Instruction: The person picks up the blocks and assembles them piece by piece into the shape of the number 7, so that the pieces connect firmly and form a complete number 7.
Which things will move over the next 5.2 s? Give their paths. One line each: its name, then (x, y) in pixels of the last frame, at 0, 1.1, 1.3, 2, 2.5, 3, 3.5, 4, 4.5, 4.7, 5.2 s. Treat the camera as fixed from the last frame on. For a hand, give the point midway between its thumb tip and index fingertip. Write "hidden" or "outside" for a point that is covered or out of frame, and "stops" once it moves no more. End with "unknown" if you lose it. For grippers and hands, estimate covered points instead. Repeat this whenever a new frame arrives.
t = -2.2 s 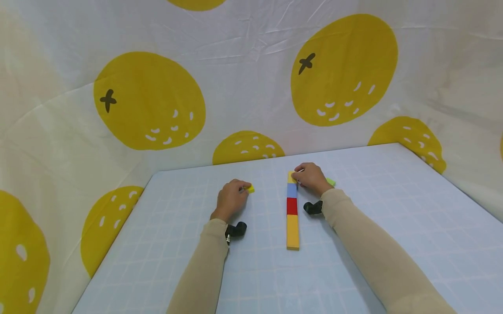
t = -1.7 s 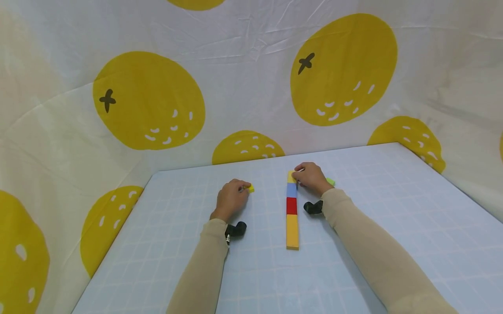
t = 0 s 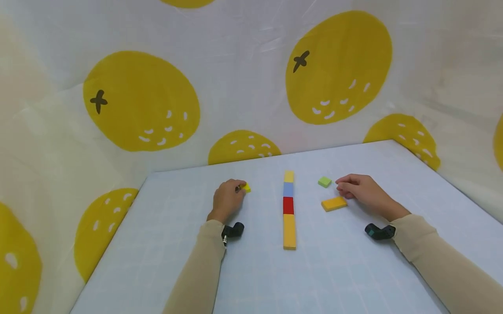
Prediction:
small bright yellow square block: (247, 188) (245, 188) (246, 188) (248, 184) (257, 179) (262, 178) (271, 172) (275, 171) (276, 168) stops
left hand: (244, 189) (245, 189) (245, 189) (247, 185) (255, 179) (261, 177) (269, 170) (274, 169) stops
right hand: (339, 185) (337, 198) (338, 198) (338, 200) stops

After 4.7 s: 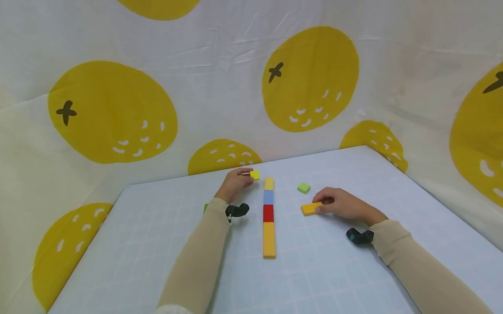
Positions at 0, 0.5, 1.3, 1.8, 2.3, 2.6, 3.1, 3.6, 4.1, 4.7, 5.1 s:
small bright yellow square block: (255, 175) (257, 173) (260, 174) (263, 172) (267, 172) stops
left hand: (252, 176) (255, 174) (257, 174) (260, 173) (264, 172) (265, 173) (263, 174) (263, 174) (262, 174) (250, 174) (228, 181)

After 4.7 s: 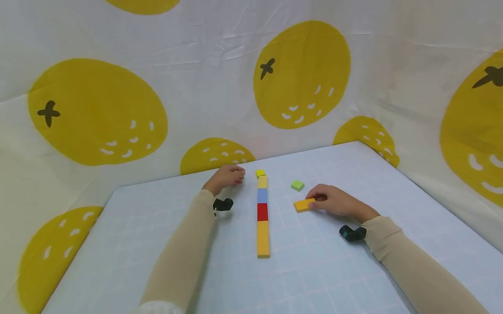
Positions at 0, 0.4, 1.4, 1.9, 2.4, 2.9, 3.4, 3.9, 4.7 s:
long orange-yellow block: (306, 205) (306, 205) (306, 205) (307, 205) (306, 204) (307, 204) (306, 205) (307, 201) (308, 192)
left hand: (243, 173) (221, 180) (202, 203) (198, 206) stops
right hand: (309, 203) (310, 204) (309, 204) (309, 203) (310, 204) (309, 204) (309, 205) (309, 201) (309, 189)

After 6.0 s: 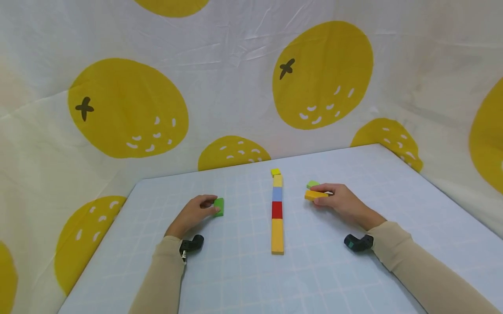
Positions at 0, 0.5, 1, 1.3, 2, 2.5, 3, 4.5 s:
long orange-yellow block: (317, 195) (306, 192) (296, 185) (290, 184) (280, 183) (281, 185) (282, 186) (270, 165)
right hand: (312, 195) (302, 192) (293, 185) (289, 184) (282, 184) (281, 188) (281, 190) (269, 167)

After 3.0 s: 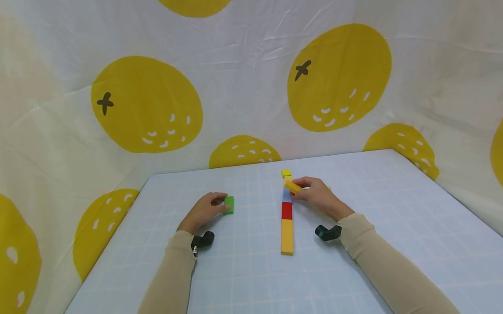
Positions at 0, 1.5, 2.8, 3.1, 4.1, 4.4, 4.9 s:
long orange-yellow block: (293, 187) (281, 166) (278, 165) (277, 166) (274, 170) (272, 173) (272, 174)
right hand: (292, 191) (281, 168) (279, 167) (278, 168) (275, 171) stops

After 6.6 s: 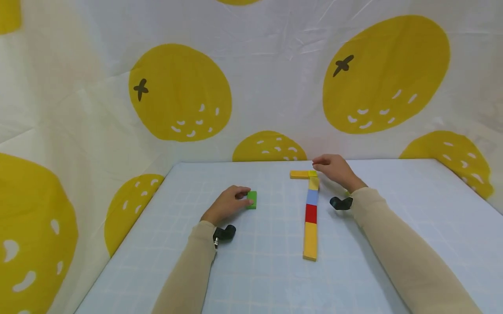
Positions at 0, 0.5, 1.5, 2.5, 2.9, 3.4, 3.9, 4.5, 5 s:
long green block: (251, 200) (251, 200) (250, 200) (254, 199) (258, 194) (264, 184) (269, 180) (271, 178) (275, 177)
left hand: (251, 197) (250, 198) (249, 198) (254, 194) (257, 188) (261, 179) (266, 177) (267, 176) (272, 175)
right hand: (314, 165) (335, 167) (360, 187) (355, 194) stops

